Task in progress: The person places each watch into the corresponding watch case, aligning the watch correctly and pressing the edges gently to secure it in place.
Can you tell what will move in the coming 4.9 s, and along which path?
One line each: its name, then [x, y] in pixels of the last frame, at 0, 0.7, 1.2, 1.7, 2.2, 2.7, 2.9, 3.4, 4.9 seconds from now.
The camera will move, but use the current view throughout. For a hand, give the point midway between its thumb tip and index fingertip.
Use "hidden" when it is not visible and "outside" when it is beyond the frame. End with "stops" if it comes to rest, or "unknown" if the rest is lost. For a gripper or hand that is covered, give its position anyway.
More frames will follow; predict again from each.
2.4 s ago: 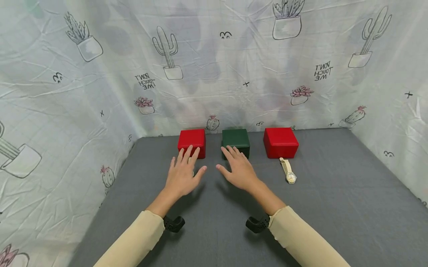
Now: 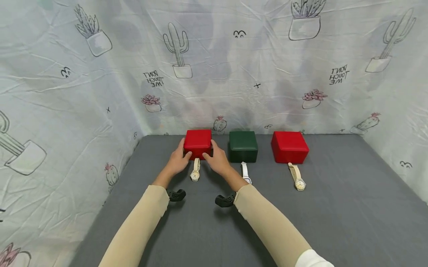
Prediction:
left hand: [186, 145] [186, 145] [186, 145] [185, 142] [185, 136] [184, 131] [185, 129] [186, 133] [196, 147]

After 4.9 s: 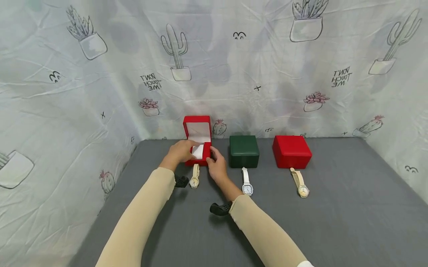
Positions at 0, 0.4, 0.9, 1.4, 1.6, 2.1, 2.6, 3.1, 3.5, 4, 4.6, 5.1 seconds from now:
white watch cushion: [198, 151] [198, 150] [198, 151] [199, 150] [198, 148] [194, 144] [188, 149] [187, 157] [182, 156] stops
left hand: [195, 151] [196, 151] [197, 150] [196, 149] [196, 147] [191, 143] [184, 147] [183, 154] stops
right hand: [206, 152] [207, 152] [207, 152] [207, 153] [207, 154] [207, 154] [207, 152] [205, 154] [200, 159] [190, 173] [189, 177] [187, 177]

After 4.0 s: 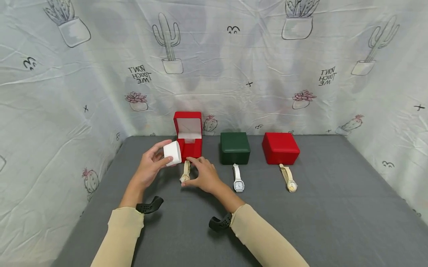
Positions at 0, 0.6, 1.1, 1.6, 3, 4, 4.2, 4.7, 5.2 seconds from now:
white watch cushion: [173, 154] [175, 153] [176, 153] [175, 152] [185, 159] [187, 164] stops
cream strap watch: [185, 174] [185, 175] [184, 174] [183, 171] [196, 161] stops
left hand: [168, 151] [171, 150] [171, 151] [170, 149] [181, 157] [185, 161] [184, 160] stops
right hand: [181, 171] [180, 175] [178, 175] [177, 172] [192, 155] [194, 158] [194, 157] stops

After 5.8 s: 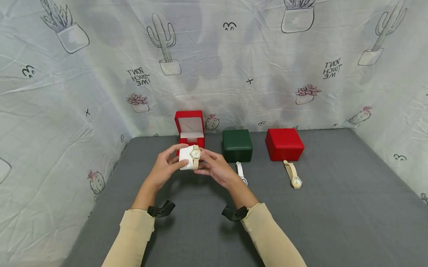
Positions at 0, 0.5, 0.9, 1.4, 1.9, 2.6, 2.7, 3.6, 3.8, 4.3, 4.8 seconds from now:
white watch cushion: [189, 158] [189, 158] [191, 159] [190, 156] [190, 159] [192, 154] [193, 154] [195, 160] [196, 160] [199, 161] [198, 155]
left hand: [185, 154] [186, 154] [188, 156] [186, 154] [187, 155] [186, 152] [186, 152] [188, 158] [189, 160] [193, 159] [191, 153]

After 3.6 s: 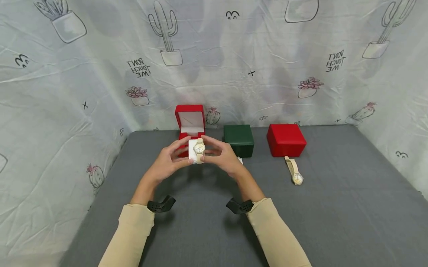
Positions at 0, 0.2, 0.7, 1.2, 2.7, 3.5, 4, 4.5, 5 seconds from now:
white watch cushion: [196, 151] [196, 151] [202, 151] [199, 143] [189, 138] stops
cream strap watch: [199, 149] [200, 149] [201, 150] [197, 143] [190, 137] [190, 136] [191, 140] stops
left hand: [189, 149] [190, 150] [194, 150] [191, 144] [186, 137] [185, 136] [184, 141] [183, 140] [179, 136]
right hand: [198, 147] [200, 147] [199, 148] [196, 145] [192, 138] [190, 137] [189, 144] stops

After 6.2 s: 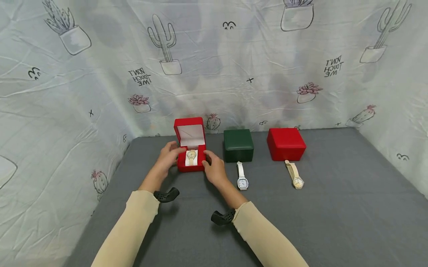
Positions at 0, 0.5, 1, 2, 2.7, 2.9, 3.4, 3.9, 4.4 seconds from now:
red watch box: [191, 146] [191, 146] [191, 147] [193, 152] stops
left hand: [177, 145] [173, 123] [173, 128] [175, 142] [175, 150] [175, 152] [175, 156] [176, 147] [203, 140]
right hand: [201, 156] [201, 156] [202, 156] [204, 146] [202, 150] [202, 151] [201, 153] [208, 147] [232, 139]

